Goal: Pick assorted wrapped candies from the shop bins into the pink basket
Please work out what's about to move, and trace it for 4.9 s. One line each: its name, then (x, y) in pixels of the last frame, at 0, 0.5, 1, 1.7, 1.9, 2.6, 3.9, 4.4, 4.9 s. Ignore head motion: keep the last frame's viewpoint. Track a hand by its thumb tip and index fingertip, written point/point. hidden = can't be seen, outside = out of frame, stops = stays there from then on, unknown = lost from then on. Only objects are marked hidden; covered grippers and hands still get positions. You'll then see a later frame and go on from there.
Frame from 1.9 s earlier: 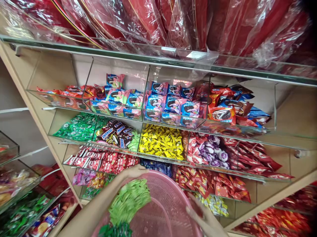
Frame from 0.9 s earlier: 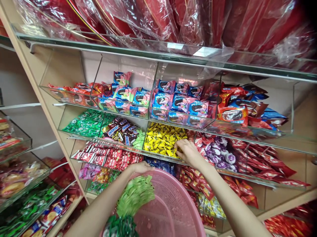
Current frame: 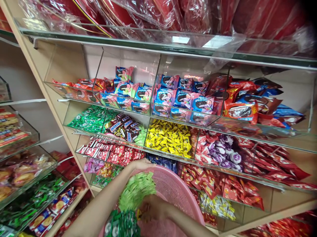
pink plastic basket: (153, 206) (154, 201) (155, 200) (155, 203) (156, 205) (153, 207) stops
yellow wrapped candy: hidden hidden hidden (178, 146) (179, 145) (149, 198) hidden (146, 206) (145, 208)
right hand: (145, 219)/(144, 220) (158, 179)/(154, 181) (174, 151)/(171, 147) (176, 146)/(173, 142) (177, 147)/(174, 143) (151, 203)/(151, 199) unknown

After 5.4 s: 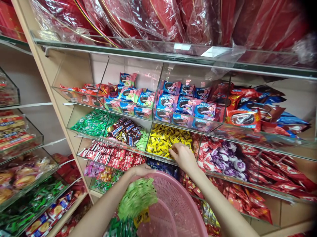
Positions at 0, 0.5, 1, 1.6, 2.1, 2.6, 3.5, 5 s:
yellow wrapped candy: (171, 151) (176, 150) (143, 234) (143, 232) (143, 232) (143, 232) hidden hidden
yellow wrapped candy: hidden hidden hidden hidden (187, 159) (160, 172) hidden hidden
right hand: (172, 149)/(173, 150) (172, 151)/(170, 153) (146, 225)/(148, 227) (175, 170)/(170, 171) (186, 160)/(185, 162) (167, 169)/(164, 172) (149, 195)/(150, 201) unknown

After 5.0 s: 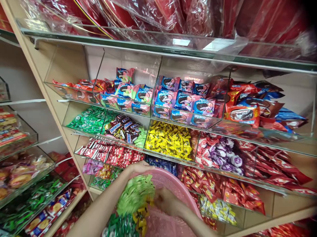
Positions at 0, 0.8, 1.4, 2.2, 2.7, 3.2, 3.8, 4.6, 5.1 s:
yellow wrapped candy: hidden hidden (181, 152) (156, 163) (147, 206) (148, 207) hidden hidden hidden
yellow wrapped candy: hidden hidden hidden hidden hidden hidden (163, 148) (148, 196) (141, 207)

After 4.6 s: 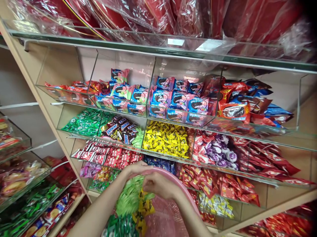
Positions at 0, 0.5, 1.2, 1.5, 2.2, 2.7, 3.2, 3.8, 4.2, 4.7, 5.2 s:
pink plastic basket: (151, 209) (151, 208) (151, 202) (151, 202) (152, 205) (152, 206) (151, 203) (152, 202) (151, 202) (151, 204) (152, 207)
yellow wrapped candy: (147, 196) (141, 207) hidden hidden hidden hidden hidden hidden hidden hidden hidden
yellow wrapped candy: hidden hidden hidden hidden (160, 147) (138, 205) (140, 205) hidden hidden hidden hidden
yellow wrapped candy: hidden hidden hidden hidden hidden hidden hidden hidden hidden (167, 138) (146, 165)
right hand: (145, 189)/(144, 192) (141, 203)/(139, 204) (163, 157)/(161, 156) (157, 155)/(156, 153) (159, 157)/(155, 150) (140, 208)/(150, 208) unknown

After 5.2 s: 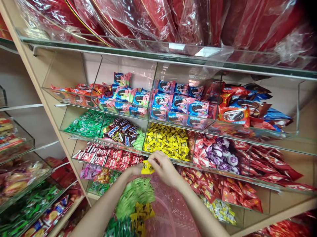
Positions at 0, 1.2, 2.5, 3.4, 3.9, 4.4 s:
yellow wrapped candy: (147, 168) (139, 208) hidden hidden hidden hidden
yellow wrapped candy: hidden hidden (161, 146) (154, 210) (153, 213) (153, 213)
right hand: (151, 160)/(150, 164) (145, 209)/(144, 213) (161, 146)/(160, 146) (165, 209)/(160, 207) unknown

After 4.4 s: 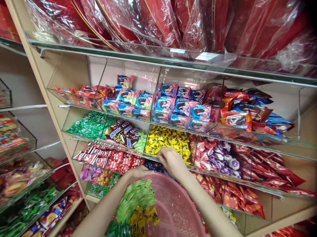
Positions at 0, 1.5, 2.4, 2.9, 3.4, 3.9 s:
yellow wrapped candy: (159, 153) (146, 212) hidden hidden hidden hidden
yellow wrapped candy: hidden hidden (172, 151) (175, 155) (145, 208) hidden
right hand: (160, 157)/(159, 159) (153, 215)/(151, 219) (172, 152)/(172, 151) (172, 154)/(172, 157) (148, 203)/(147, 203) (170, 149)/(168, 147)

